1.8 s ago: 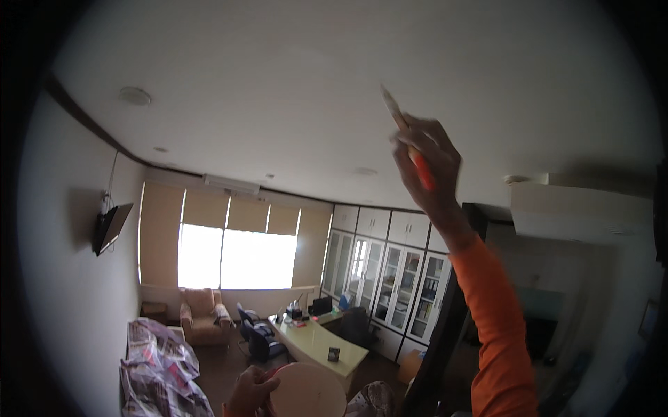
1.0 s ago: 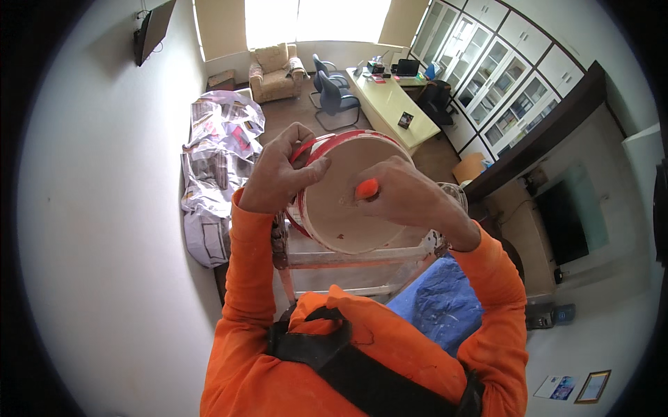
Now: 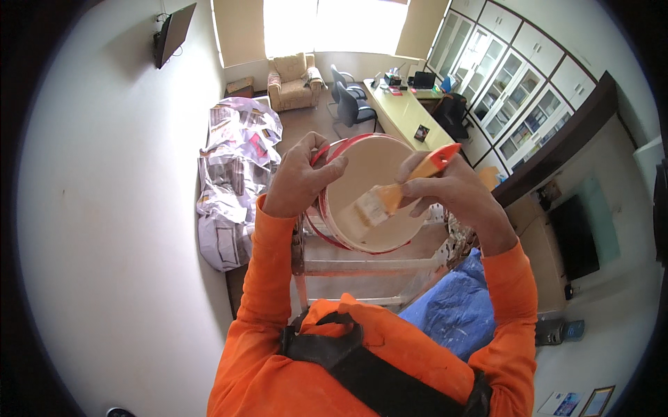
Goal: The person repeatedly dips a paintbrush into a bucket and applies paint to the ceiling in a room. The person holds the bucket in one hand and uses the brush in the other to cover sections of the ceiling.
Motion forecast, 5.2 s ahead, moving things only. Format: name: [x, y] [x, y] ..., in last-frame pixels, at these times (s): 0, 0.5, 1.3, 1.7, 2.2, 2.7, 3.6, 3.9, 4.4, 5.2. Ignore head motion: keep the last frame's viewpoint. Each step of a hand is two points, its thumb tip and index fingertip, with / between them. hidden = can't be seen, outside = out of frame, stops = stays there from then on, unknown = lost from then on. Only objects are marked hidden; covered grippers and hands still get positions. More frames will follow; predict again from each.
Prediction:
paintbrush with orange handle: [397, 193] [458, 141] hidden hidden hidden hidden hidden hidden hidden hidden
red and white paint bucket: [366, 194] [370, 182] [379, 168] [379, 154] [378, 160] [378, 156] [378, 158] [380, 167] [383, 167] [386, 160]
left hand: [344, 160]/[331, 157] [333, 153]/[316, 152] [343, 154]/[330, 157] [341, 149]/[333, 148] [337, 145]/[329, 151] [335, 147]/[330, 153] [340, 149]/[333, 151] [338, 150]/[332, 155] [345, 154]/[334, 149] [345, 157]/[335, 149]
right hand: [408, 188]/[405, 179] [481, 149]/[474, 141] unknown

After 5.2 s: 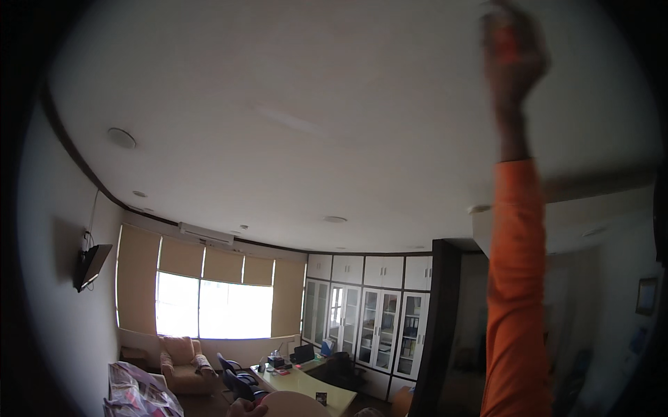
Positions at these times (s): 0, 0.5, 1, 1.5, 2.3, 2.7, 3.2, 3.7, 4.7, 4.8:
paintbrush with orange handle: [503, 29] [546, 36] [335, 149] [452, 93] [384, 121] [361, 278] outside outside [326, 407] [326, 406]
red and white paint bucket: [294, 406] [289, 409] outside [294, 415] outside outside outside outside outside outside
left hand: [266, 409]/[256, 407] [260, 406]/[256, 411] [261, 410]/[252, 411] [263, 405]/[255, 408] [264, 407]/[254, 409] outside outside outside [271, 416]/outside [269, 416]/outside
right hand: [481, 12]/[491, 11] [540, 35]/[540, 30] [339, 157]/[332, 150] [438, 89]/[448, 79] [376, 122]/[372, 114] [355, 277]/[354, 271] outside outside [329, 397]/[326, 397] [336, 393]/[332, 393]

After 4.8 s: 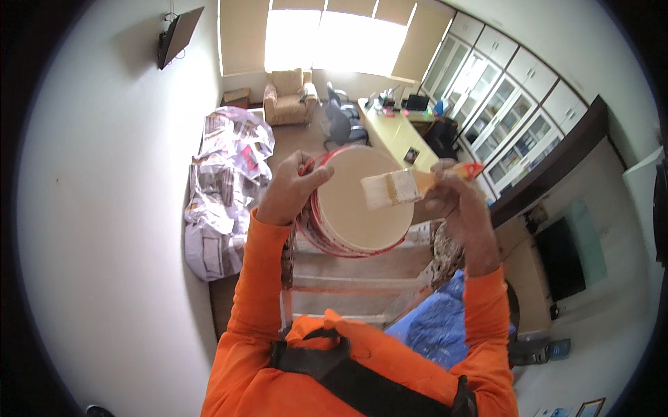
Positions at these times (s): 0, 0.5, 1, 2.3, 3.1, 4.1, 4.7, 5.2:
paintbrush with orange handle: [420, 183] [537, 8] hidden hidden hidden hidden hidden hidden
red and white paint bucket: [356, 202] [368, 192] [370, 181] [366, 186] stops
left hand: [330, 170]/[319, 170] [331, 170]/[318, 168] [334, 169]/[324, 166] [333, 168]/[320, 168] [332, 164]/[319, 166] [332, 164]/[326, 166] [334, 162]/[332, 160] [332, 162]/[327, 168]
right hand: [446, 172]/[439, 169] [563, 27]/[557, 20] unknown

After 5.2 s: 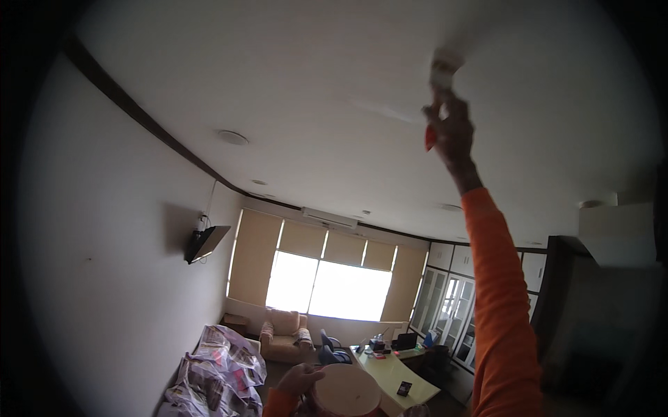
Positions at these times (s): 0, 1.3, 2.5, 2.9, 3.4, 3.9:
paintbrush with orange handle: [436, 100] [584, 12] hidden [466, 80] [436, 126] [492, 86]
red and white paint bucket: [345, 392] [349, 387] [353, 378] stops
right hand: [428, 113]/[427, 104] [561, 7]/outside unknown

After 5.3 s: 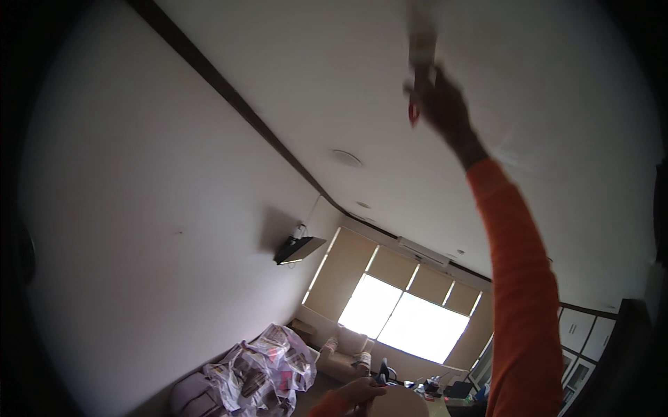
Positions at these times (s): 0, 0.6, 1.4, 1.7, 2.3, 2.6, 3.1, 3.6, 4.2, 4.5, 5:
paintbrush with orange handle: [419, 78] [465, 223] [468, 394] outside outside outside outside outside [448, 409] [480, 369] [517, 176]
red and white paint bucket: [397, 403] [391, 396] outside outside outside outside outside outside outside outside outside
left hand: [385, 391]/[381, 396] [379, 390]/[372, 392] [383, 413]/[378, 408] outside/[380, 412] [384, 411]/[379, 405] [386, 409]/[379, 405] [385, 409]/[380, 404] [386, 408]/[377, 405] [386, 400]/[374, 399] [386, 401]/[376, 400] [387, 403]/[387, 403]
right hand: [411, 86]/[417, 68] outside [467, 398]/[469, 390] outside outside outside outside outside [459, 410]/[455, 408] [491, 372]/[489, 369] [509, 189]/[507, 181]

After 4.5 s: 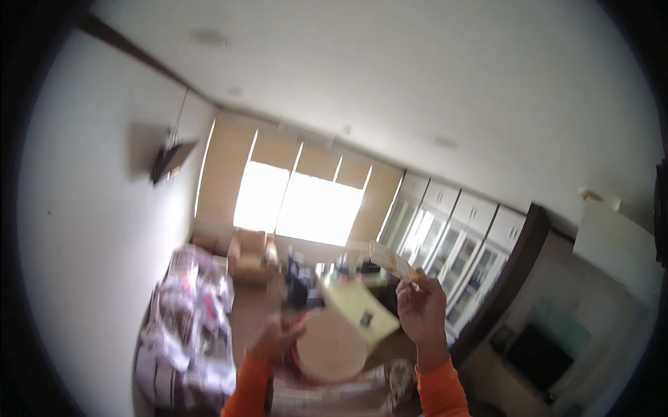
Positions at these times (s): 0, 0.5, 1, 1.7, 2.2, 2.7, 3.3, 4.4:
paintbrush with orange handle: [407, 273] [454, 27] [432, 12] outside [391, 27] hidden hidden [424, 4]
left hand: [305, 328]/[293, 327] [308, 326]/[307, 324] [304, 323]/[293, 328] [305, 323]/[299, 319] [304, 325]/[291, 324] [303, 324]/[301, 319] [300, 319]/[291, 321] [299, 320]/[291, 321]
right hand: [423, 277]/[418, 272] [439, 42]/[438, 29] [425, 21]/[423, 12] outside [392, 40]/[386, 32] unknown

